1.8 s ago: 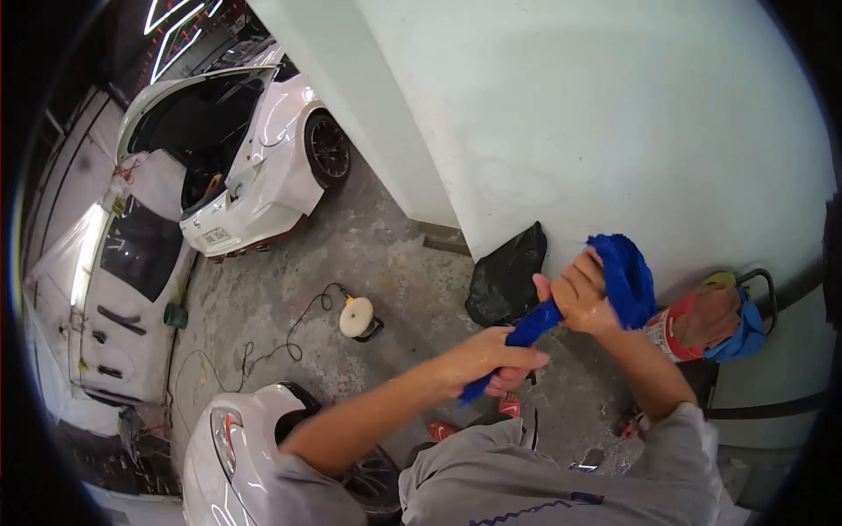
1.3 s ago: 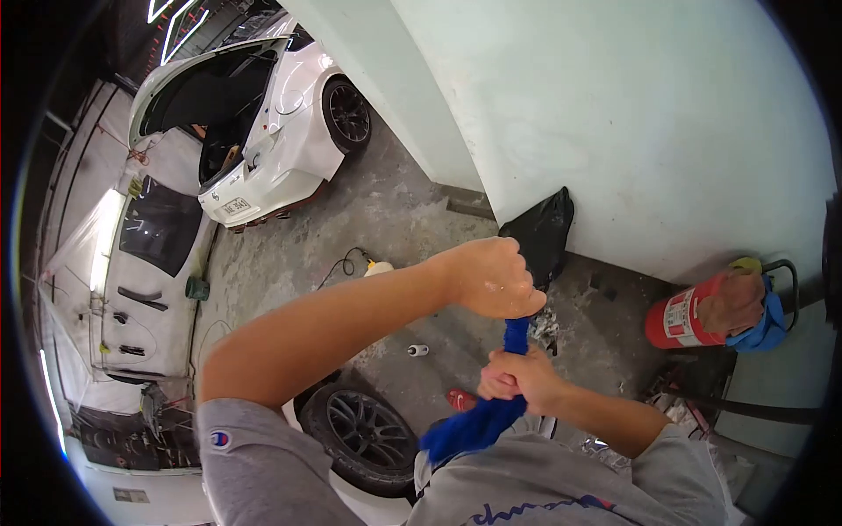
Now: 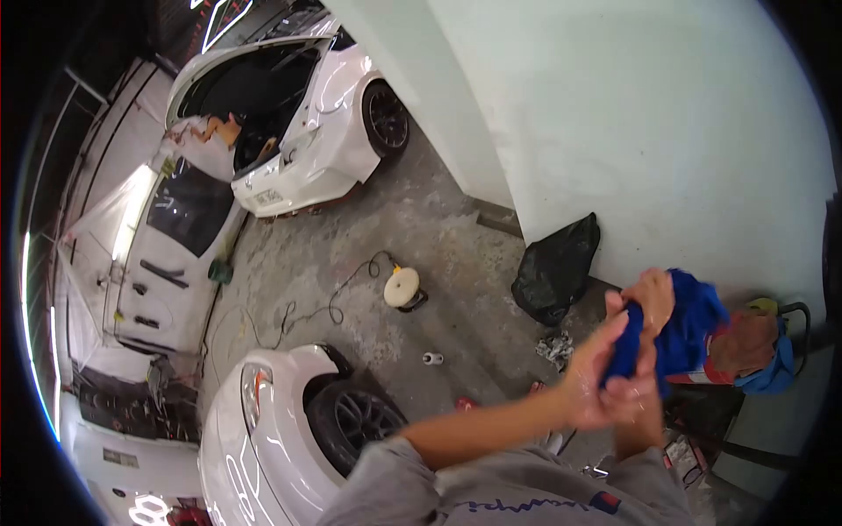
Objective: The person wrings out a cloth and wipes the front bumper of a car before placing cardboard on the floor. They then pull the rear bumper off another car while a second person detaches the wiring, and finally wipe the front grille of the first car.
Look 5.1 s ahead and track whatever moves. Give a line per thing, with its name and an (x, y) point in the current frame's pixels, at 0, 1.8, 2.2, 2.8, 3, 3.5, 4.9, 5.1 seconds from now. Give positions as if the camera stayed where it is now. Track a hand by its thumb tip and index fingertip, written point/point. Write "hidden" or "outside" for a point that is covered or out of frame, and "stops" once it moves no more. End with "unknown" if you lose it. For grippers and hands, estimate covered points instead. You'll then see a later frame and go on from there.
blue microfiber cloth: (668, 329) (540, 347) (556, 331) (498, 270) (410, 238) (450, 263) (259, 314) (237, 300)
left hand: (621, 314)/(635, 358) (578, 293)/(566, 292) (543, 332)/(545, 329) (491, 313)/(506, 289) (397, 234)/(424, 238) (408, 270)/(415, 264) (277, 328)/(283, 321) (283, 327)/(287, 324)
right hand: (608, 287)/(622, 295) (538, 321)/(545, 338) (554, 311)/(553, 307) (492, 251)/(506, 233) (392, 192)/(407, 184) (453, 216)/(460, 209) (236, 284)/(237, 284) (236, 297)/(236, 297)

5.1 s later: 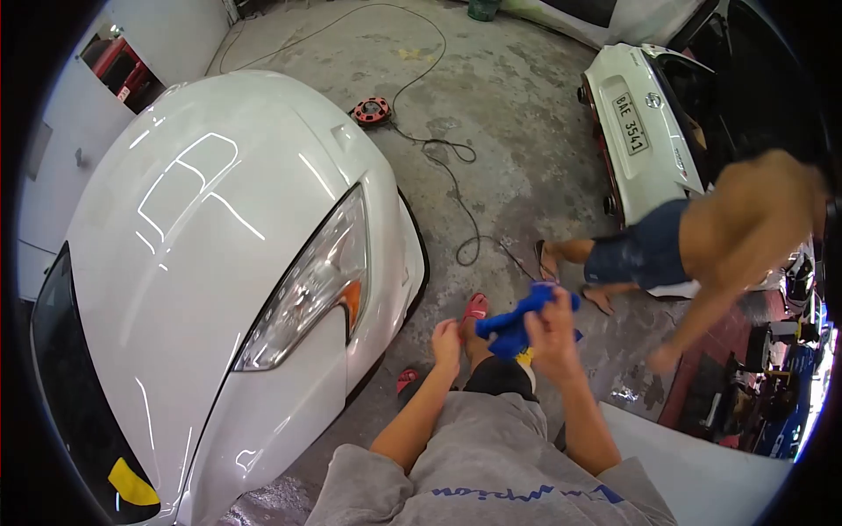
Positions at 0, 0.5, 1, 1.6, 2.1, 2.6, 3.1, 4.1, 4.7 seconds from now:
blue microfiber cloth: (521, 323) (504, 177) (457, 90) (459, 127) (446, 273) (424, 268) (414, 307) (413, 194) (434, 180)
left hand: (458, 324)/(465, 323) (502, 182)/(511, 180) (472, 101)/(477, 98) (448, 145)/(446, 142) (427, 275)/(423, 277) (412, 259)/(409, 264) (402, 307)/(400, 311) (407, 180)/(400, 185) (437, 161)/(424, 162)
right hand: (528, 322)/(527, 308) (519, 165)/(511, 152) (477, 95)/(474, 83) (484, 100)/(476, 104) (448, 173)/(445, 175) (454, 183)/(446, 190) (450, 189)/(441, 194) (458, 167)/(448, 173) (435, 160)/(423, 157)

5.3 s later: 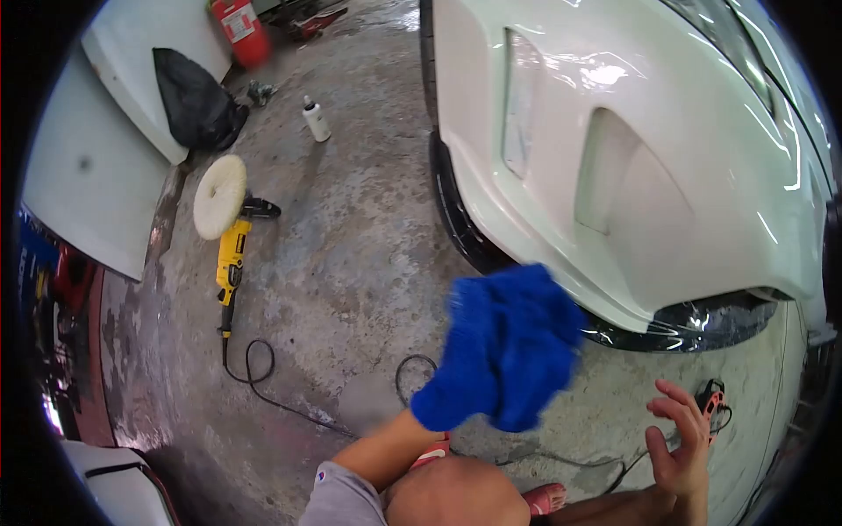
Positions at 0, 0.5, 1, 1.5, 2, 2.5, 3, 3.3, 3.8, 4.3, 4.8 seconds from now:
blue microfiber cloth: (507, 347) (450, 237) (422, 158) (449, 256) (454, 250) (614, 371) (514, 315) (472, 273) (495, 303) (474, 293) (460, 283)
left hand: (532, 313)/(552, 283) (459, 209)/(461, 204) (438, 125)/(439, 126) (467, 226)/(455, 220) (491, 241)/(484, 231) (625, 357)/(628, 345) (514, 261)/(529, 262) (497, 242)/(474, 224) (545, 305)/(532, 284) (500, 284)/(496, 268) (494, 273)/(484, 253)
right hand: (651, 433)/(657, 401) (625, 414)/(624, 408) (609, 416)/(607, 409) (625, 429)/(624, 416) (643, 470)/(650, 449) (639, 484)/(648, 465) (649, 481)/(662, 461) (640, 475)/(650, 452) (627, 467)/(635, 444) (633, 460)/(641, 437) (623, 461)/(630, 438)

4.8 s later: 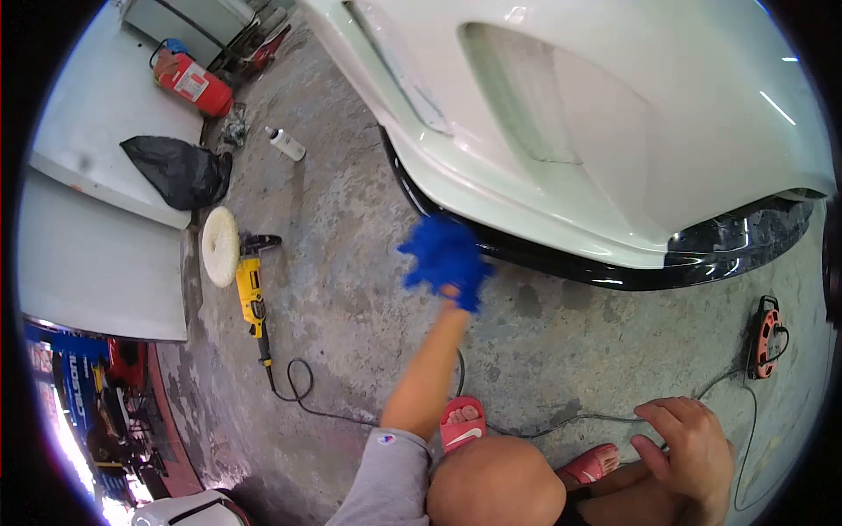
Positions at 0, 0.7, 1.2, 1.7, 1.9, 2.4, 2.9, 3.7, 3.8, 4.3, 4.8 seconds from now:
blue microfiber cloth: (445, 259) (385, 162) (386, 172) (565, 299) (645, 304) (746, 269) (825, 305) (781, 320) (804, 312) (821, 320) (812, 324)
orange and black extension cord reel: (766, 339) (766, 339) (766, 339) (766, 339) (766, 339) (766, 339) (766, 339) (785, 409) (796, 422) (796, 422) hidden
left hand: (478, 239)/(461, 221) (394, 128)/(395, 128) (393, 139)/(388, 132) (579, 274)/(572, 256) (661, 288)/(657, 279) (763, 261)/(762, 251) unknown
right hand: (637, 443)/(645, 414) (620, 394)/(622, 369) (671, 401)/(676, 375) (710, 492)/(714, 475) outside/(721, 520) unknown

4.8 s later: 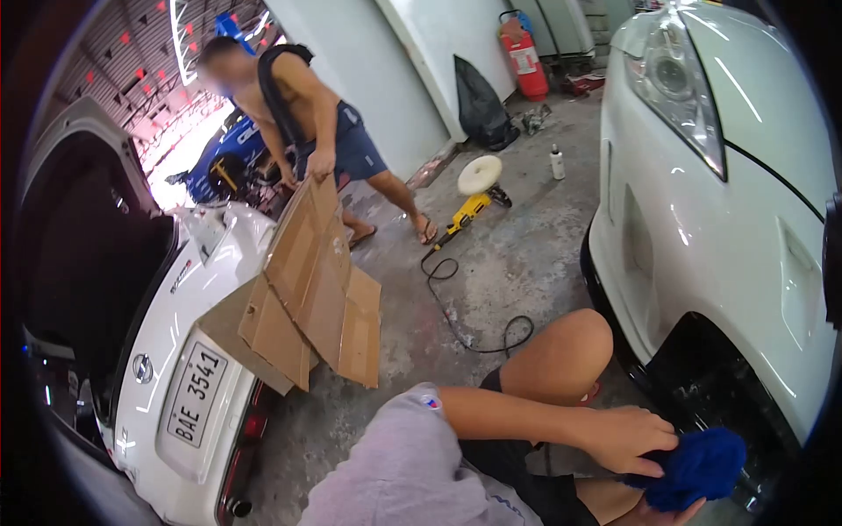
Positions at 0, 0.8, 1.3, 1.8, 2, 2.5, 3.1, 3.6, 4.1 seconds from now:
blue microfiber cloth: (691, 468) (675, 368) (641, 341) (511, 353) (492, 394) (502, 455) (477, 460) (454, 456) (464, 466)
flattened brown cardboard sheet: (283, 292) (283, 292) (283, 292) (283, 292) (283, 292) (278, 454) (262, 475) (284, 505) (317, 512)
left hand: (651, 472)/(666, 451) (378, 373)/(373, 361) (383, 445)/(369, 453) (353, 482)/(356, 492) (383, 473)/(389, 489) (335, 518)/(344, 521) (320, 525)/(325, 522) outside outside
right hand: (685, 492)/(700, 491) (701, 368)/(702, 344) (664, 315)/(640, 298) (537, 317)/(508, 306) (487, 357)/(460, 352) (458, 434)/(449, 428) (436, 452)/(433, 443) (420, 443)/(422, 437) (434, 451)/(427, 449)

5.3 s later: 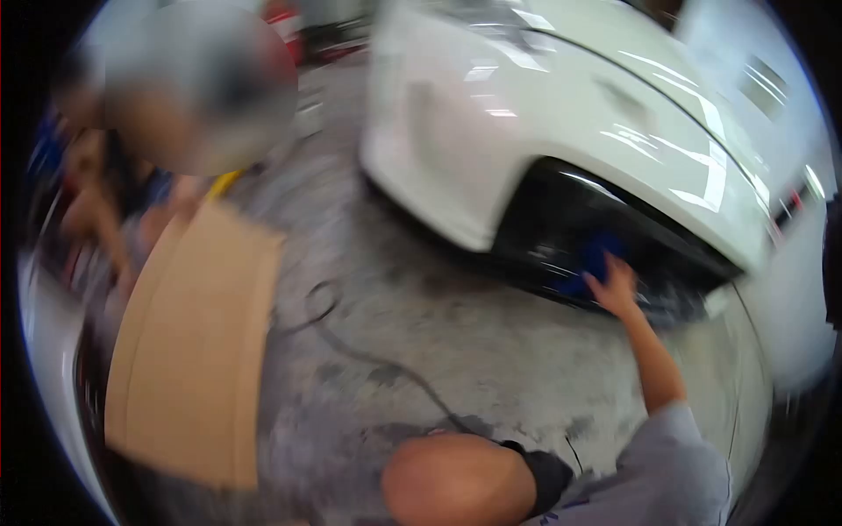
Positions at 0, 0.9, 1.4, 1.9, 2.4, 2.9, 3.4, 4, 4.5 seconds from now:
right hand: (591, 275)/(607, 251) outside (324, 523)/(319, 510) unknown

